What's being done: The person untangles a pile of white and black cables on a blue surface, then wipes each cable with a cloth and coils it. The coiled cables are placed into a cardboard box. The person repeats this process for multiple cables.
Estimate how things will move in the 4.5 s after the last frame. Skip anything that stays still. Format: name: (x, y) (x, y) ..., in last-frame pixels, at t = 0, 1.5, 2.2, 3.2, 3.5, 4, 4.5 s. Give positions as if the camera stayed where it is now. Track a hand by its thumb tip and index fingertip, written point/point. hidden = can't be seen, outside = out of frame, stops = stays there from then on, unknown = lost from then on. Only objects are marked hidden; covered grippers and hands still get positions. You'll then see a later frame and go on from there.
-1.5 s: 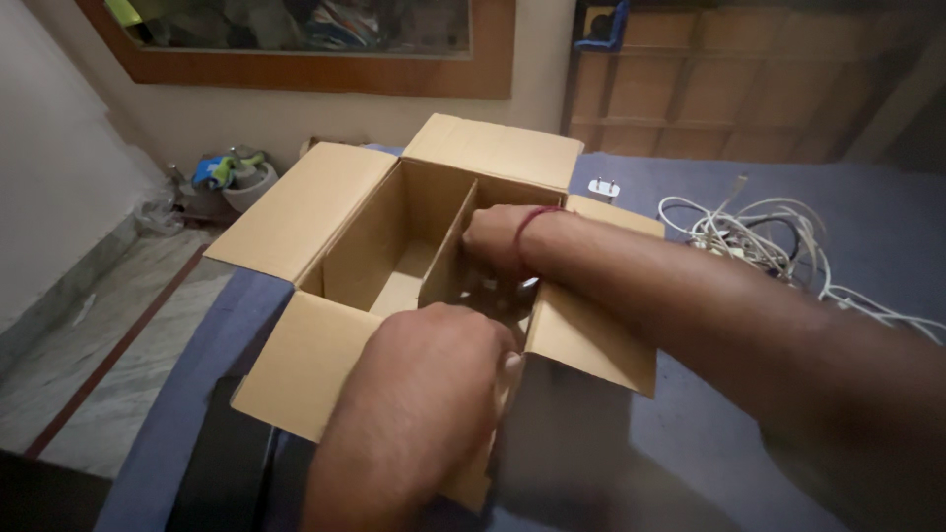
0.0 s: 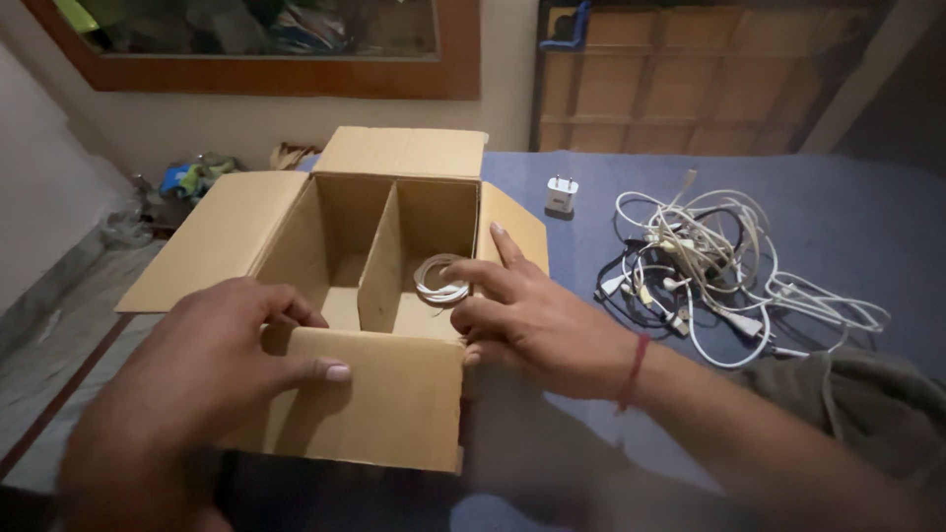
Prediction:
white USB cable: (783, 313) (783, 313) (783, 313) (783, 313) (853, 344) outside (875, 324)
dark grey cloth: (850, 414) (850, 414) (883, 452) outside stops
left hand: (338, 377)/(300, 331) (692, 379)/(686, 354) (676, 365)/(667, 323) (692, 322)/(697, 298) (655, 309)/(672, 270) (702, 334)/(711, 347) (677, 357)/(662, 370)
right hand: (467, 361)/(470, 336) (741, 344)/(737, 297) (804, 401)/(785, 387) (780, 384)/(761, 343) (745, 372)/(727, 354) (758, 325)/(753, 310) (761, 311)/(749, 310)

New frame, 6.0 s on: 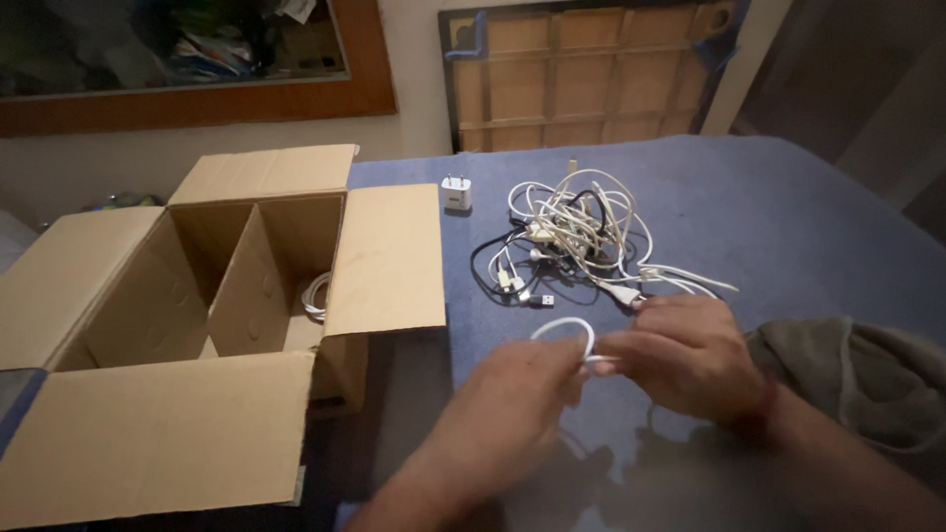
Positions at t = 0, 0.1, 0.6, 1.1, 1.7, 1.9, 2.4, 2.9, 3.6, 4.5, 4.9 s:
white USB cable: (576, 337) (587, 353) (534, 330) (530, 304) (576, 349) (559, 350) (542, 332) (551, 328) (558, 343) (548, 347) (593, 348)
left hand: (576, 379)/(579, 363) (579, 390)/(585, 391) (510, 314)/(560, 289) (537, 320)/(544, 251) (578, 365)/(596, 372) (539, 323)/(566, 343) (513, 320)/(567, 312) (567, 371)/(587, 309) (544, 367)/(594, 320) (564, 384)/(561, 378) (593, 380)/(595, 406)
right hand: (598, 368)/(601, 339) (608, 361)/(614, 334) (599, 339)/(585, 316) (574, 374)/(575, 356) (617, 326)/(610, 311) (611, 340)/(604, 323) (615, 338)/(607, 329) (579, 395)/(586, 379) (592, 367)/(570, 356) (587, 352)/(583, 341) (612, 285)/(600, 270)

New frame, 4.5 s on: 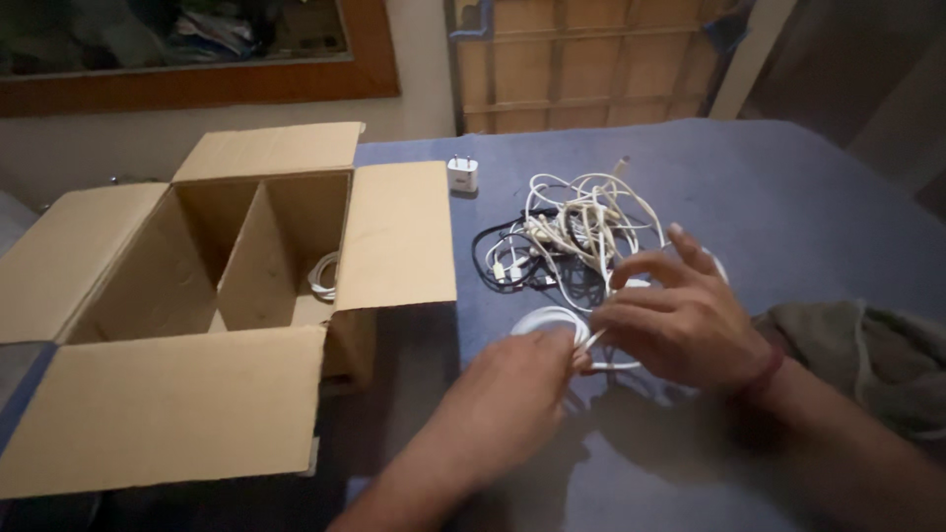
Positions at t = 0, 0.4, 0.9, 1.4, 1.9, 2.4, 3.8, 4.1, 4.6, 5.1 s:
white USB cable: (562, 328) (609, 329) (613, 322) (481, 278) (463, 242) (545, 277) (594, 346) (586, 330) (553, 306) (570, 322)
tangle of white and black cables: (576, 233) (576, 233) (575, 242) (593, 239) (605, 237) stops
left hand: (576, 365)/(573, 360) (610, 360)/(610, 386) (604, 360)/(616, 399) (461, 334)/(535, 352) (408, 313)/(469, 325) (520, 283)/(555, 312) (586, 359)/(592, 400) (537, 315)/(565, 363) (505, 282)/(524, 332) (534, 289)/(548, 349)
right hand: (599, 334)/(595, 322) (624, 267)/(613, 252) (604, 264)/(594, 239) (609, 252)/(617, 205) (635, 252)/(653, 210) (607, 303)/(585, 248) (618, 298)/(610, 285) (596, 305)/(577, 287) (559, 333)/(537, 323) (578, 312)/(554, 315)

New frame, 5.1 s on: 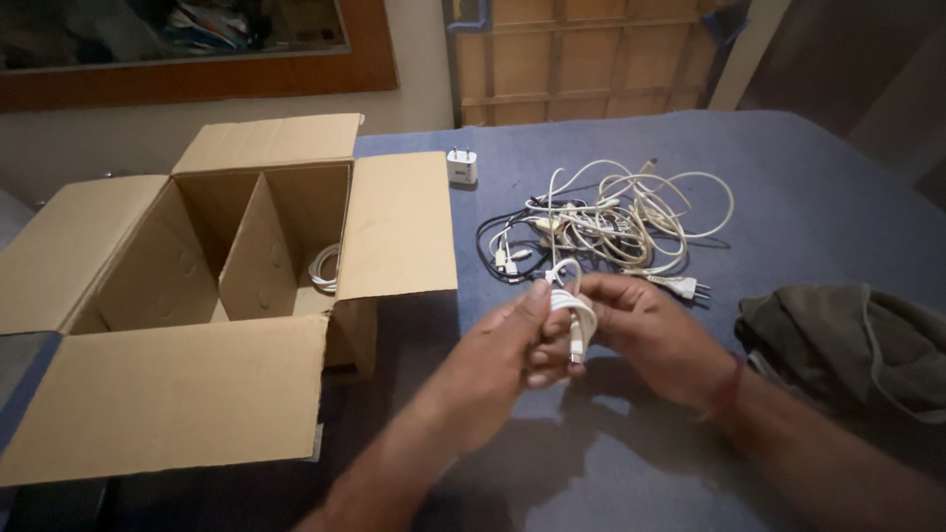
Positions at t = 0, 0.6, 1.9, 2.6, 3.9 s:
white USB cable: (572, 312) (545, 295) (585, 318) (566, 316) (580, 312)
left hand: (537, 280)/(551, 339) (503, 265)/(525, 313) (572, 334)/(578, 347) (558, 313)/(536, 282) (561, 346)/(578, 311)
right hand: (580, 303)/(556, 306) (561, 340)/(537, 311) (607, 289)/(582, 270) (579, 299)/(554, 284) (592, 291)/(575, 281)

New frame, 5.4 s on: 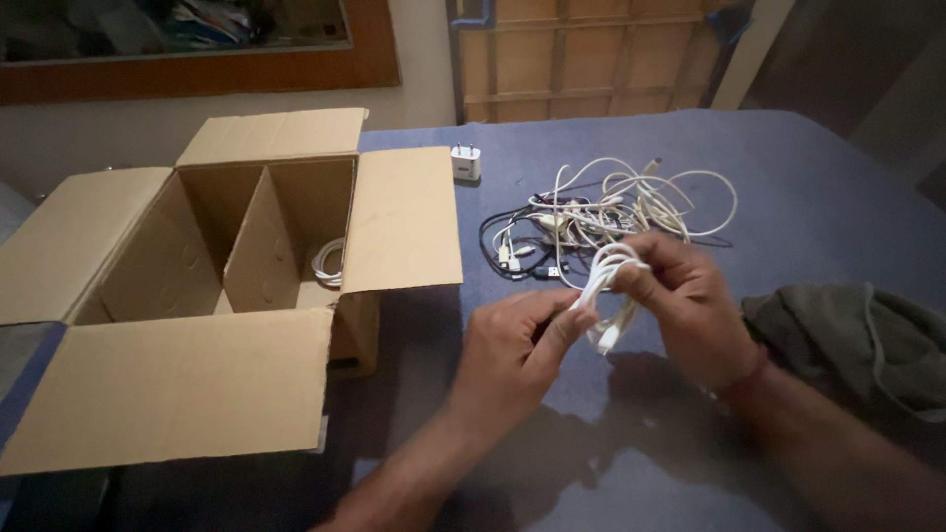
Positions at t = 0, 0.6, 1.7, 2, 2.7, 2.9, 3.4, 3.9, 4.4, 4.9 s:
white USB cable: (610, 291) (595, 321) (570, 337) (579, 326) (570, 298) (567, 300) (574, 294) (521, 309) (535, 307) (547, 318)
dark grey cloth: (850, 349) (850, 349) (850, 349) (850, 349) (850, 349) (850, 349) (850, 349) (850, 349) (804, 338) (641, 313)
left hand: (593, 309)/(590, 300) (584, 329)/(577, 301) (572, 312)/(549, 326) (557, 299)/(573, 330) (527, 284)/(566, 308) (524, 279)/(566, 309) (575, 336)/(572, 300) (478, 269)/(510, 286) (506, 280)/(528, 305) (519, 283)/(553, 301)
right hand: (620, 272)/(608, 270) (607, 297)/(594, 283) (577, 315)/(570, 296) (594, 302)/(576, 268) (600, 289)/(594, 266) (594, 297)/(587, 270) (601, 290)/(600, 266) (608, 315)/(600, 275) (761, 308)/(756, 295) (614, 290)/(612, 254)

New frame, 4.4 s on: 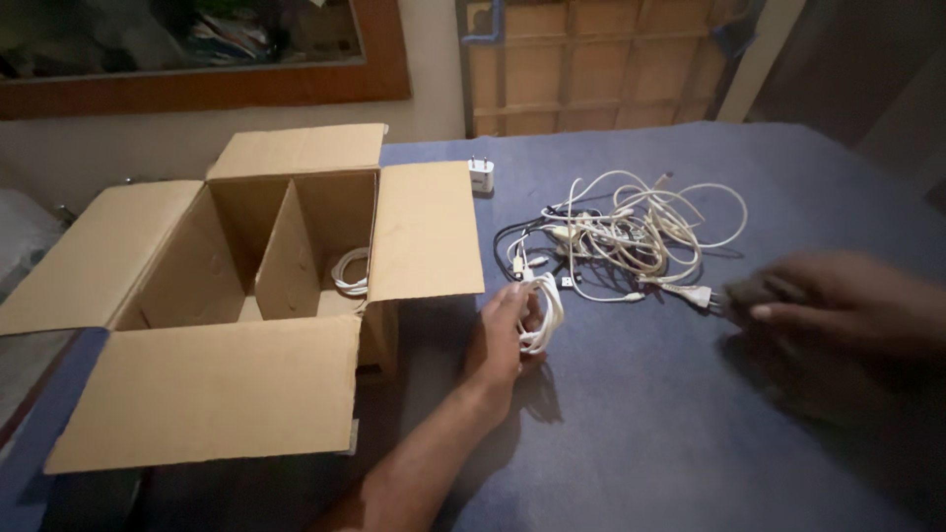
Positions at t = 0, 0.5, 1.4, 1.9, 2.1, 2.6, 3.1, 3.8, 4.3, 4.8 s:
white USB cable: (542, 313) (554, 324) (549, 331) (575, 336) (570, 328) (576, 315) (575, 320) (576, 318) (573, 373) (586, 371)
dark grey cloth: (806, 343) (645, 317) (713, 311) (670, 314) (659, 315) (635, 326) (631, 327) (636, 330) (637, 334) (627, 327)
left hand: (514, 287)/(536, 311) (526, 289)/(560, 307) (525, 294)/(554, 325) (554, 295)/(582, 324) (556, 294)/(581, 320) (562, 296)/(582, 322) (551, 290)/(581, 320) (556, 287)/(561, 317) (561, 301)/(568, 340) (562, 300)/(572, 340)
right hand: (764, 314)/(759, 301) (619, 296)/(617, 261) (636, 332)/(628, 295) (625, 337)/(611, 292) (599, 373)/(588, 335) (594, 379)/(578, 347) (597, 400)/(583, 355) (616, 360)/(600, 316) (603, 372)/(587, 324) (629, 355)/(596, 308)

